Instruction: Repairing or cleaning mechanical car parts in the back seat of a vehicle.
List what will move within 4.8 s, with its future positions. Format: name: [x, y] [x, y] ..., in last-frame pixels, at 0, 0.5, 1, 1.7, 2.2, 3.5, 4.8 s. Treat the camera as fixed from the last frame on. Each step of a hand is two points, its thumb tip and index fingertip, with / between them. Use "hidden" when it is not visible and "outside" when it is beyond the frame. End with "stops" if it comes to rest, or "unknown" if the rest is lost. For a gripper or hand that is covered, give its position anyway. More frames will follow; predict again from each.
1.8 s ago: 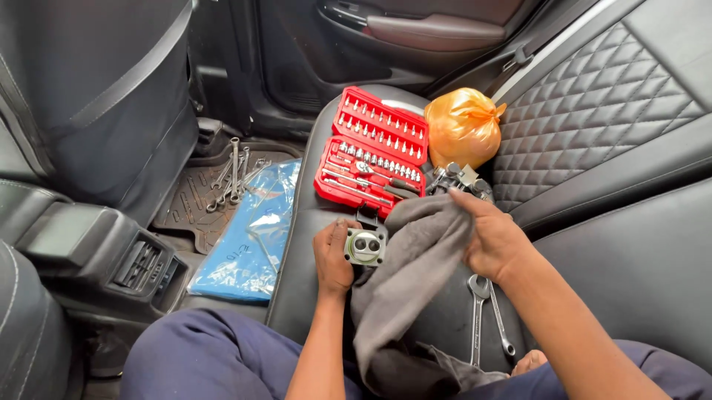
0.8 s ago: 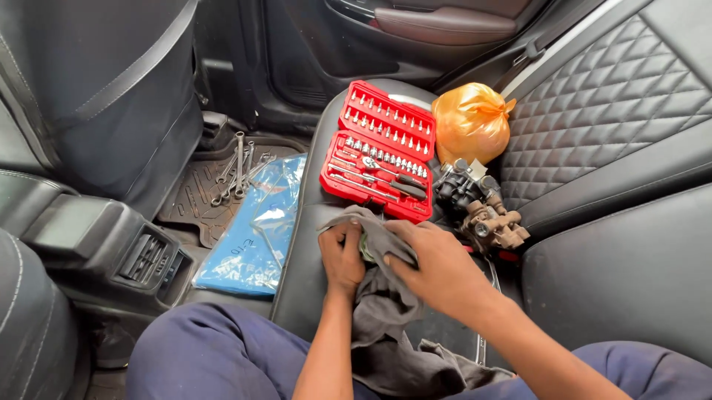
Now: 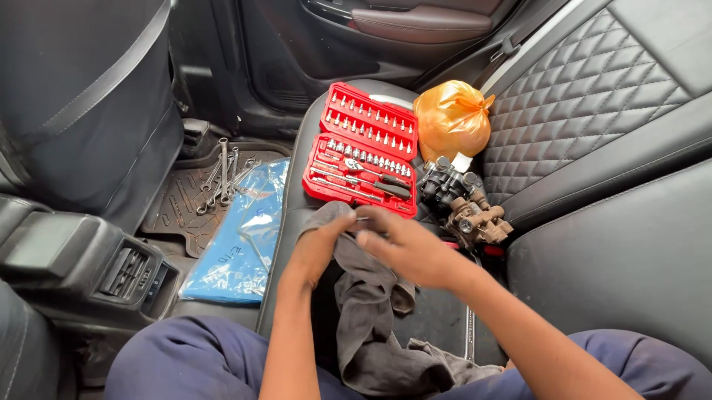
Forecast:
grey cloth rag: [367, 300] [370, 289] [362, 289] [361, 293] [356, 305] [353, 302] [351, 320]
small screwdriver: hidden hidden hidden [428, 222] [369, 229] hidden hidden
left hand: [349, 216]/[357, 218] [356, 231]/[353, 222] [337, 223]/[337, 218] [337, 225]/[333, 218] [339, 228]/[337, 223] [314, 219]/[335, 223] [330, 230]/[339, 234]
right hand: [360, 241]/[354, 216] [416, 287]/[419, 278] [422, 297]/[423, 283] [443, 213]/[442, 212] [399, 165]/[388, 182] [350, 244]/[361, 238] [366, 258]/[377, 266]

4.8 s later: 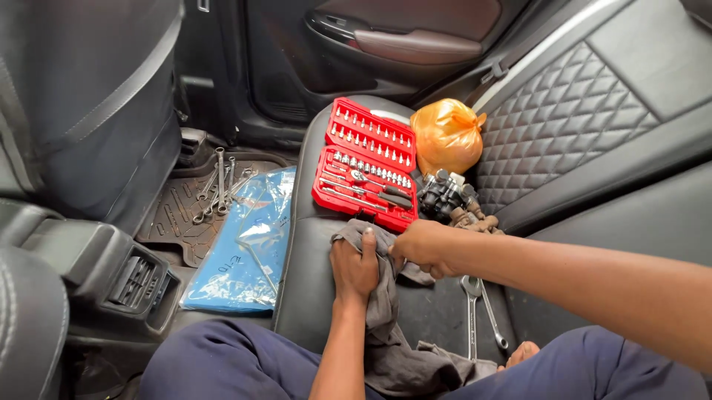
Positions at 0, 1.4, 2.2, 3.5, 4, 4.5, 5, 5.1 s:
grey cloth rag: [384, 317] [385, 310] [381, 302] [403, 281] [403, 314] [421, 278] [407, 288] [405, 289]
small screwdriver: hidden hidden [407, 259] [502, 334] stops
left hand: [367, 228]/[372, 234] [364, 229]/[371, 237] [356, 226]/[362, 238] [333, 223]/[364, 237] [333, 219]/[363, 234] stops
right hand: [396, 257]/[406, 265] [396, 257]/[399, 254] [414, 262]/[416, 275] [463, 196]/[448, 203] [436, 304]/[422, 273] [472, 213]/[458, 192] [483, 207]/[443, 215] [461, 205]/[446, 214]

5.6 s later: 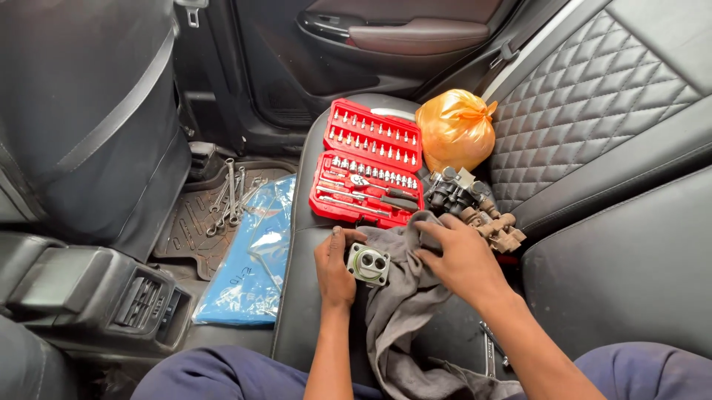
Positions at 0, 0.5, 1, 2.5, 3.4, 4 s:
grey cloth rag: [403, 302] [418, 297] [427, 275] [394, 302] [395, 291] [394, 294]
small screwdriver: [494, 342] [494, 342] [494, 342] [494, 342] [469, 283] [453, 243]
left hand: [334, 228]/[364, 241] [336, 225]/[365, 238] [338, 224]/[364, 239] [374, 227]/[369, 222] [350, 235]/[359, 237] [348, 236]/[358, 247]
right hand: [419, 254]/[417, 222] [451, 241]/[448, 232] [477, 209]/[459, 209] [373, 286]/[381, 228] [481, 331]/[492, 315] [467, 217]/[454, 220]

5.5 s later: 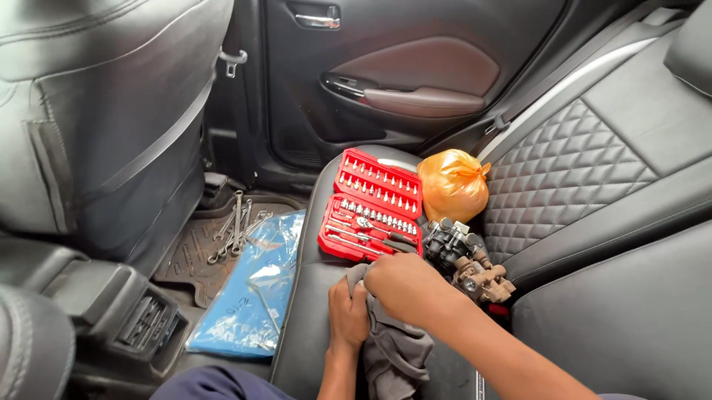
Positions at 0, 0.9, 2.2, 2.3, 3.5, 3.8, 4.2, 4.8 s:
left hand: [365, 280]/[375, 272] [380, 291]/[380, 286] [371, 265]/[372, 296] [371, 263]/[371, 291] [381, 270]/[378, 294] [368, 265]/[374, 291] [365, 267]/[372, 292] [374, 263]/[370, 288]
right hand: [389, 293]/[387, 294] [357, 295]/[363, 282] [400, 297]/[400, 293] [398, 297]/[406, 297] [414, 311]/[416, 306] [413, 307]/[411, 296] [396, 302]/[398, 297] [403, 302]/[410, 306]

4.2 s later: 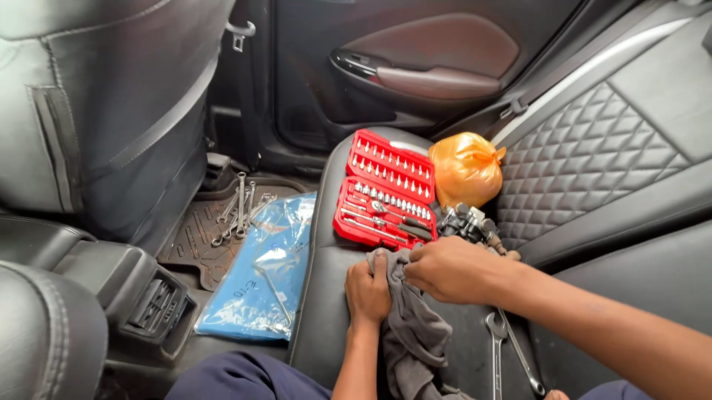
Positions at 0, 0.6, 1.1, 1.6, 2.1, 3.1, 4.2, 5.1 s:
grey cloth rag: [412, 328] [412, 328] [406, 329] [410, 335] [414, 333] [408, 344] [404, 325] [410, 330]
left hand: [381, 249]/[385, 275] [390, 245]/[383, 271] [387, 248]/[385, 270] [384, 250]/[381, 276] [377, 247]/[379, 276] [364, 247]/[371, 276] [361, 249]/[367, 271] [364, 249]/[372, 269]
right hand: [414, 286]/[415, 281] [419, 285]/[426, 290] [414, 287]/[423, 286] [425, 300]/[427, 298] [412, 286]/[421, 288] [388, 270]/[399, 272] [400, 261]/[404, 252] [402, 260]/[408, 255]

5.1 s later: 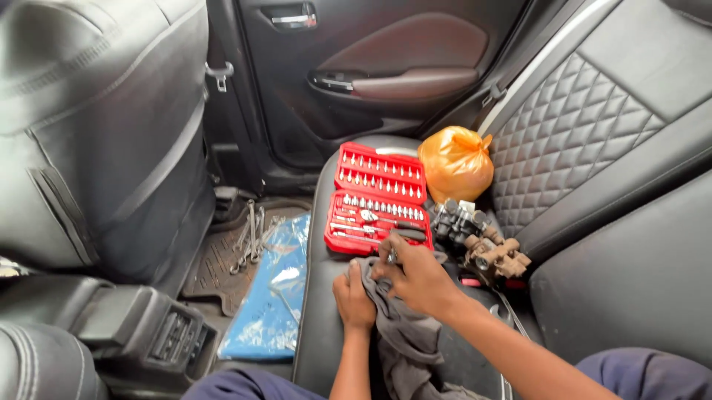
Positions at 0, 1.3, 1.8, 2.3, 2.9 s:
grey cloth rag: [408, 333] [404, 328] [404, 331] [398, 310] [404, 319]
small screwdriver: [392, 257] [405, 244] [401, 289] [423, 276] [419, 255]
left hand: [351, 261]/[365, 279] [348, 257]/[365, 276] [345, 259]/[367, 276] [347, 269]/[343, 255] [345, 259]/[363, 278]
right hand: [378, 267]/[383, 261] [389, 247]/[395, 252] [388, 309]/[403, 292] [416, 296]/[421, 287] [400, 269]/[412, 254]

